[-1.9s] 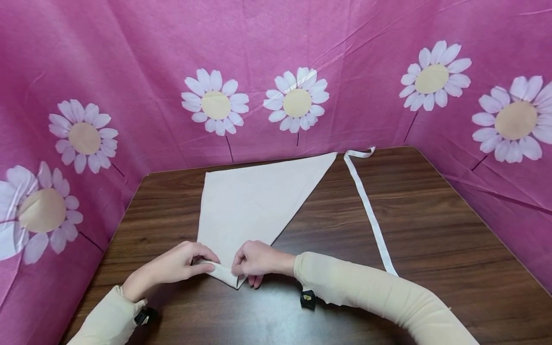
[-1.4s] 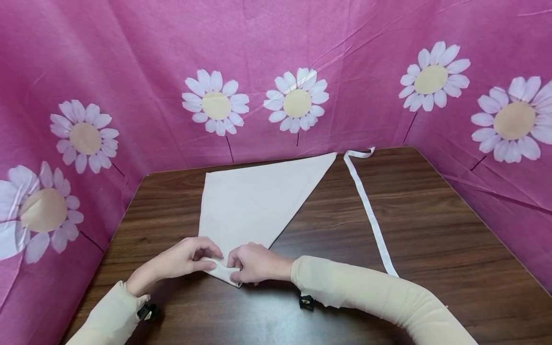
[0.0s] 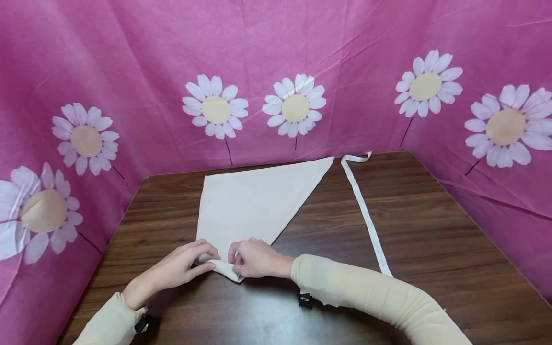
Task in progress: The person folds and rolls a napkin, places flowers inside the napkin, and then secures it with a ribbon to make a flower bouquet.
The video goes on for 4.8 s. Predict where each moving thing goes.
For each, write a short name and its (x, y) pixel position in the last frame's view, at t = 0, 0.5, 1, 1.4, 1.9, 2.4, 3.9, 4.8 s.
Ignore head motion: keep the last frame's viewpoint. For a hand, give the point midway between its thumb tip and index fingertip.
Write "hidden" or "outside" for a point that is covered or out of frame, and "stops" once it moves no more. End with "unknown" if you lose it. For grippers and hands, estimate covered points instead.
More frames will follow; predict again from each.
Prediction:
left hand: (218, 267) (219, 268) (219, 266) (220, 261) (217, 258) (219, 268) (226, 264) (237, 255)
right hand: (238, 271) (236, 271) (235, 272) (238, 265) (242, 269) (241, 269) (252, 267) (259, 266)

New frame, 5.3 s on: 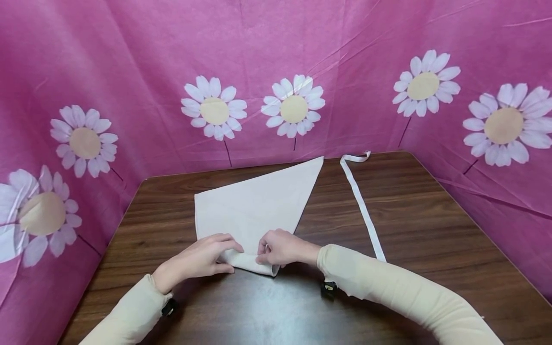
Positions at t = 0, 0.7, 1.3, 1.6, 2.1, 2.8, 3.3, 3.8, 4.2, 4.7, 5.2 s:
white cloth napkin: (253, 215) (255, 216) (259, 216) (260, 216) (262, 216) (265, 218) (267, 217) (268, 218) (269, 219) (271, 222) (273, 222)
left hand: (242, 264) (252, 257) (258, 256) (258, 264) (263, 261) (272, 255) (268, 266) (270, 262) (274, 260) (283, 258) (287, 264)
right hand: (264, 265) (274, 264) (282, 266) (285, 265) (286, 261) (286, 267) (288, 263) (291, 258) (296, 262) (309, 259) (313, 255)

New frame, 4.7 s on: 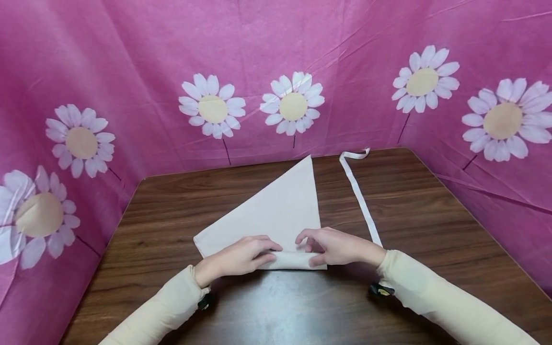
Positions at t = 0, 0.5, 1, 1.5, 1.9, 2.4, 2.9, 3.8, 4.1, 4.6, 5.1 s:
left hand: (284, 256) (288, 263) (289, 264) (294, 260) (294, 260) (293, 264) (293, 261) (296, 261) (296, 258) (295, 252) (295, 251)
right hand: (310, 257) (314, 253) (319, 250) (318, 261) (319, 260) (319, 258) (319, 257) (315, 256) (315, 251) (320, 242) (324, 234)

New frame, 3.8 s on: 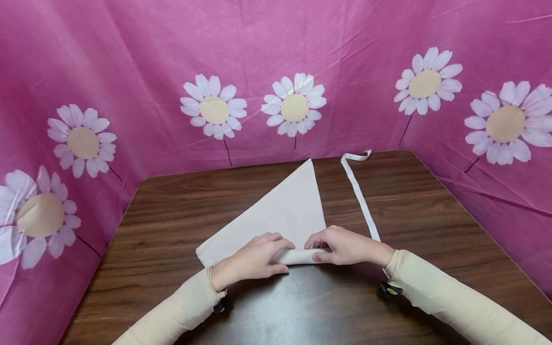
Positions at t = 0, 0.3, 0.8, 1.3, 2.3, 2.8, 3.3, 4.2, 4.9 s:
left hand: (297, 263) (297, 260) (296, 254) (296, 253) (294, 258) (293, 256) (294, 253) (295, 252) (297, 250)
right hand: (316, 259) (316, 253) (321, 244) (325, 236) (322, 249) (319, 257) (320, 246) (319, 250) (320, 240)

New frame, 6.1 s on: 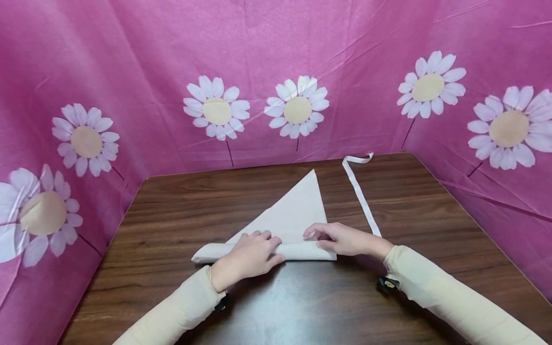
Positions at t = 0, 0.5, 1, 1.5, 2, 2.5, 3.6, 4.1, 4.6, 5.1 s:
white cloth napkin: (281, 229) (282, 228) (284, 229) (286, 233) (290, 237) stops
right hand: (317, 243) (319, 242) (323, 262) (320, 259) (322, 262) (322, 252) (322, 256) (324, 245) (325, 254) (323, 251)

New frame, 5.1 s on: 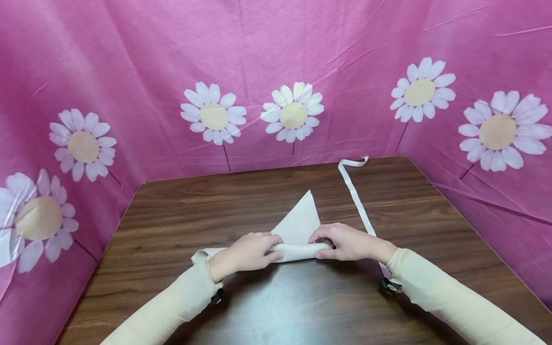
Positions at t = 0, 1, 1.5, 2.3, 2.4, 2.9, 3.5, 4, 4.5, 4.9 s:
white cloth napkin: (287, 242) (287, 241) (283, 251) (284, 255) (284, 254) (284, 252) (284, 253) (282, 249) stops
right hand: (319, 253) (317, 238) (312, 256) (312, 253) (312, 251) (314, 250) (314, 250) (312, 244) (315, 253) (312, 249)

